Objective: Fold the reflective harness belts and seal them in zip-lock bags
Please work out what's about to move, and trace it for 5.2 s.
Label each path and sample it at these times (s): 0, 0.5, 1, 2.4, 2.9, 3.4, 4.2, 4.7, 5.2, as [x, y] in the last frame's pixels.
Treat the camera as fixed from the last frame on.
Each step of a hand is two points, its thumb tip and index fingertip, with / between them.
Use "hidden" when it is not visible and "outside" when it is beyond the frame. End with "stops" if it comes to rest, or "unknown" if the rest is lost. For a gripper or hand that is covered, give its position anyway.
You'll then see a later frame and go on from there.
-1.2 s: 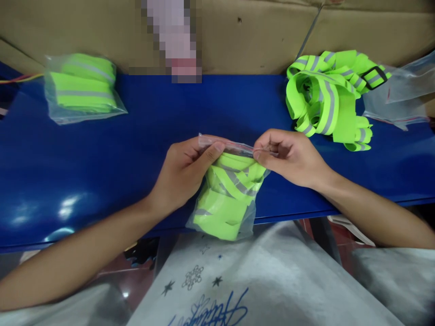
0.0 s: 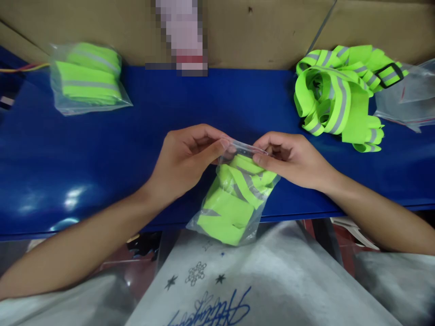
zip-lock bag with folded neon harness: [233, 194] [234, 200] [230, 203] [234, 193] [232, 184] [236, 199] [235, 204] stops
left hand: [234, 142]/[235, 145] [243, 151]/[241, 155] [245, 158]/[244, 160] [234, 141]/[239, 146] [227, 132]/[232, 139] [247, 159]/[250, 153] [246, 161]/[246, 163] [248, 162]/[249, 163] [242, 159]/[242, 154]
right hand: [250, 163]/[253, 159] [249, 162]/[253, 163] [244, 164]/[248, 165] [262, 162]/[264, 162] [263, 162]/[275, 163] [262, 163]/[252, 151] [261, 171]/[253, 167] [263, 167]/[259, 165] [267, 158]/[259, 155]

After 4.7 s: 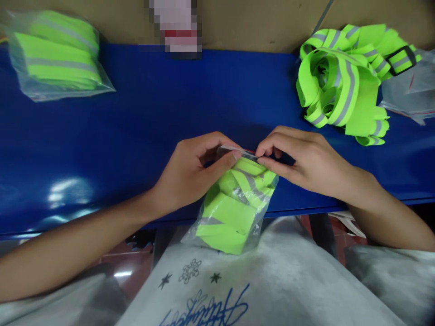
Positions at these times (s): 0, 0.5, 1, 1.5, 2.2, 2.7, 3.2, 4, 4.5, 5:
zip-lock bag with folded neon harness: [233, 203] [232, 201] [230, 202] [228, 204] [227, 213] [234, 213] stops
left hand: [246, 156]/[247, 156] [240, 152]/[240, 146] [235, 154]/[242, 154] [234, 156]/[237, 155] [234, 168]/[240, 166] [239, 168]/[247, 170] [236, 168]/[249, 173] [241, 167]/[248, 174] [242, 170]/[248, 176] [240, 165]/[249, 162]
right hand: [263, 161]/[258, 159] [267, 151]/[259, 148] [264, 157]/[257, 158] [263, 164]/[260, 161] [291, 204]/[275, 202] [263, 172]/[259, 169] [257, 164]/[255, 170] [253, 164]/[252, 167] [251, 163]/[252, 162] [251, 161]/[251, 167]

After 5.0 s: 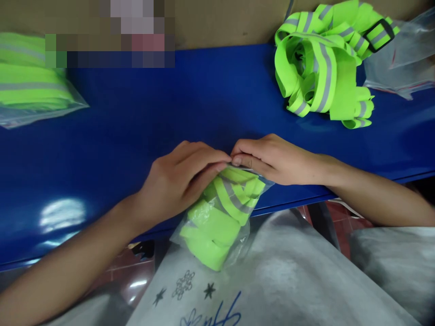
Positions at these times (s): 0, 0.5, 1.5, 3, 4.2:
zip-lock bag with folded neon harness: [220, 216] [215, 218] [216, 219] [205, 225] [207, 228]
left hand: [221, 167]/[229, 162] [223, 163]/[225, 162] [219, 158]/[221, 165] [221, 154]/[210, 171] [225, 157]/[218, 170]
right hand: [233, 161]/[235, 167] [231, 164]/[233, 166] [239, 168]/[242, 170] [221, 171]/[224, 168] [237, 167]/[233, 168]

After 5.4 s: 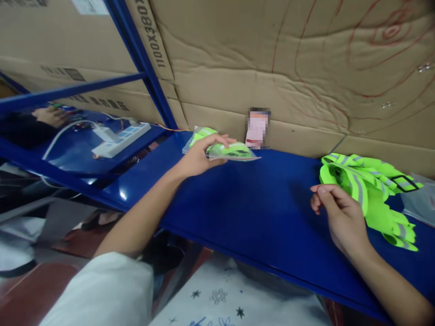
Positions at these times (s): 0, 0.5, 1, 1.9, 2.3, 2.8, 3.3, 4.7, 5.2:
neon reflective harness belt: [360, 197] [360, 197] [360, 197] [298, 205] [293, 211] [283, 204] [289, 198] [292, 204] [277, 218]
left hand: [229, 163]/[230, 152] [228, 190]/[231, 166] [254, 195]/[260, 174] [266, 214]/[278, 203] [260, 202]/[275, 200] [250, 192]/[272, 184] [240, 187]/[258, 192] [269, 202]/[273, 200] [279, 210]/[280, 205]
right hand: [319, 189]/[312, 191] [303, 197]/[293, 201] [418, 166]/[394, 175] [280, 258]/[265, 235] [324, 196]/[325, 176] [312, 219]/[304, 195] [338, 179]/[332, 182] [336, 184]/[331, 179] [314, 200]/[299, 194]

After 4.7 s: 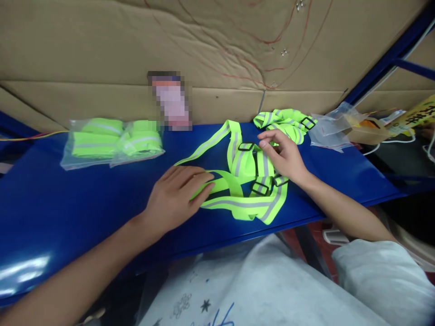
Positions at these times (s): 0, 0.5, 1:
neon reflective harness belt: [238, 174] [224, 195] [214, 198]
left hand: [209, 185]/[212, 181] [221, 189]/[221, 183] [216, 175]/[219, 176]
right hand: [262, 142]/[259, 139] [246, 165]/[236, 164] [239, 203]/[224, 182]

